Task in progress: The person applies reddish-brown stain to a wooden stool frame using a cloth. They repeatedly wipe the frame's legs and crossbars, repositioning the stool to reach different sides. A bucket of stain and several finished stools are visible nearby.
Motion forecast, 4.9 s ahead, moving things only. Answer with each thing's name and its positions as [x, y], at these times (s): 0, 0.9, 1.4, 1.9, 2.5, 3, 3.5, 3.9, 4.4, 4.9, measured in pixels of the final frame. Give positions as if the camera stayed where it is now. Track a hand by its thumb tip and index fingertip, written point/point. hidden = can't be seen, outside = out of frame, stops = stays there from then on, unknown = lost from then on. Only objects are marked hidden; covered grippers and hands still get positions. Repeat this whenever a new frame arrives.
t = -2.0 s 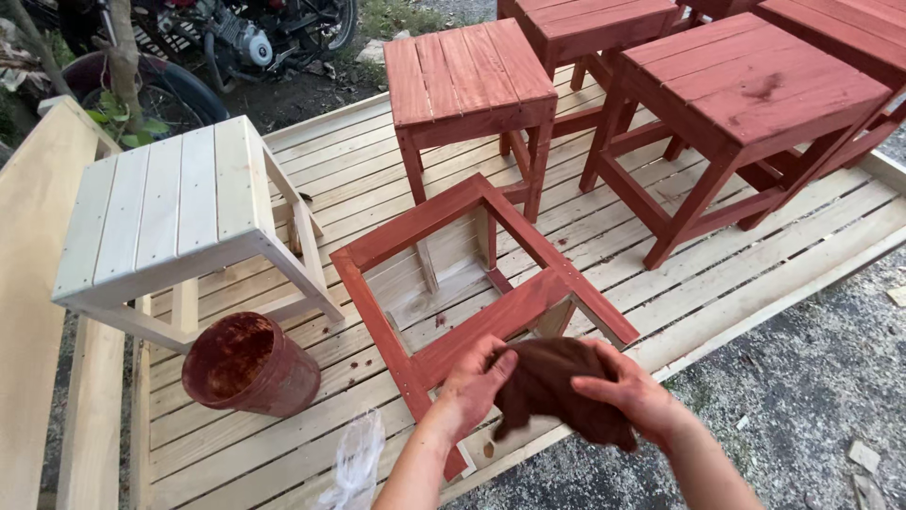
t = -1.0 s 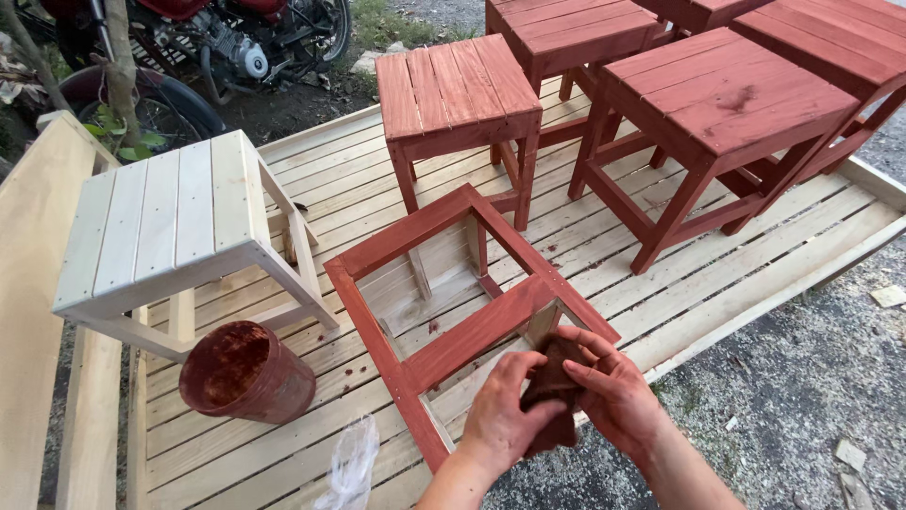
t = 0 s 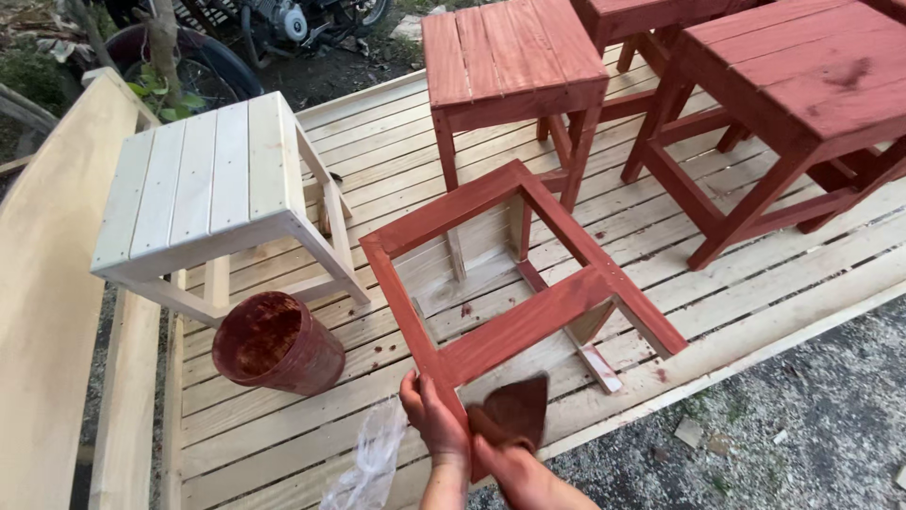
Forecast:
brown staining cloth: [512, 414] [494, 446] [491, 408] [503, 405] [519, 405] [490, 403] [501, 400] [593, 340] [421, 449] [495, 391]
left hand: [419, 375]/[411, 367] [438, 378]/[426, 370] [448, 376]/[431, 369] [455, 381]/[441, 375] [449, 375]/[431, 372] [450, 375]/[430, 371] [444, 378]/[424, 376] [442, 378]/[421, 377] [431, 388]/[416, 377] [420, 391]/[415, 383]
right hand: [471, 447]/[462, 425] [480, 438]/[469, 408] [495, 376]/[468, 406] [495, 361]/[473, 393] [520, 363]/[496, 391] [483, 364]/[479, 400] [494, 343]/[495, 383] [599, 275]/[592, 301] [487, 392]/[477, 391] [494, 437]/[499, 431]

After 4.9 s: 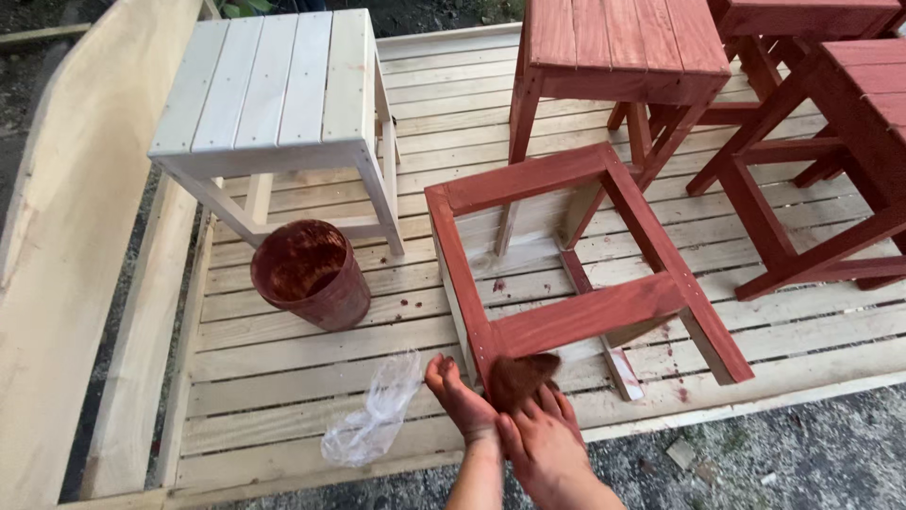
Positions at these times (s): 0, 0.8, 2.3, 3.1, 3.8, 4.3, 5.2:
brown staining cloth: [520, 380] [494, 374] [545, 459] [515, 462] [639, 350] [546, 366] [607, 417]
left hand: [446, 362]/[441, 352] [392, 356]/[402, 350] [440, 360]/[449, 351] [460, 347]/[435, 340] [459, 353]/[426, 350] [464, 352]/[428, 348] [619, 385]/[609, 391]
right hand: [512, 424]/[514, 419] [472, 409]/[485, 370] [568, 448]/[546, 429] [502, 355]/[471, 359] [680, 289]/[647, 287] [665, 299]/[638, 296] [624, 366]/[604, 374]

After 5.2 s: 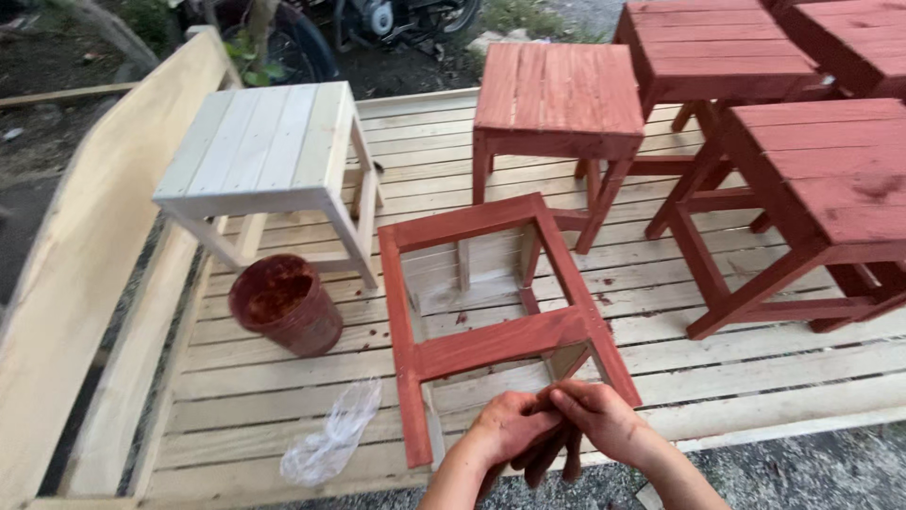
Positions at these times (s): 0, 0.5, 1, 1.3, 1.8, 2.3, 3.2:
brown staining cloth: [545, 446] [567, 409] [555, 392] [549, 390] [554, 393] [535, 386] [500, 395]
left hand: [557, 416]/[552, 423] [573, 383]/[590, 383] [588, 387]/[578, 376] [578, 381]/[567, 363] [578, 383]/[575, 370] [563, 351]/[569, 361] [570, 350]/[568, 363]
right hand: [558, 397]/[544, 405] [626, 316]/[624, 318] [609, 330]/[590, 334] [603, 326]/[583, 329] [605, 325]/[584, 328] [598, 330]/[583, 330] [594, 334]/[580, 344]

